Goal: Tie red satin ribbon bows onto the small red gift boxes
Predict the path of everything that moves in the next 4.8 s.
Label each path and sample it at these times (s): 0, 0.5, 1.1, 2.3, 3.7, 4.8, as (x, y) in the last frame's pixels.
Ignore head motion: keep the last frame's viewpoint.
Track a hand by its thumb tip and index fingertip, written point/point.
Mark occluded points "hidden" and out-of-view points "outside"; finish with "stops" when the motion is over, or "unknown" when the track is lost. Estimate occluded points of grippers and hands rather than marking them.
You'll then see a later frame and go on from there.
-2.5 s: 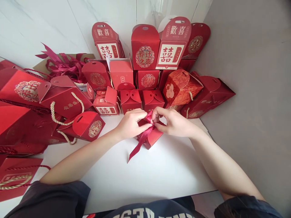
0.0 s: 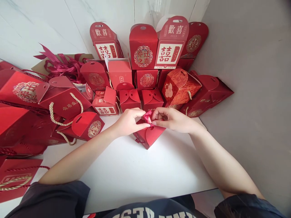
red satin ribbon: (148, 117) (148, 117) (143, 125) (151, 124) (146, 125) (149, 125)
left hand: (149, 125)/(150, 124) (151, 121)/(146, 120) (109, 126)/(123, 132) (144, 124)/(145, 128) (143, 128)/(149, 126) (147, 123)/(147, 126)
right hand: (153, 123)/(155, 122) (153, 124)/(153, 122) (154, 124)/(154, 123) (155, 122)/(157, 121) (156, 124)/(159, 125) (156, 127)/(156, 128)

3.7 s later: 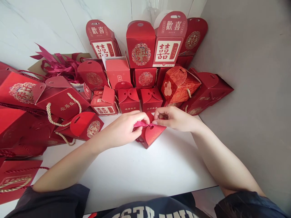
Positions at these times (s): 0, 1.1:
left hand: (141, 127)/(148, 125) (146, 122)/(146, 126)

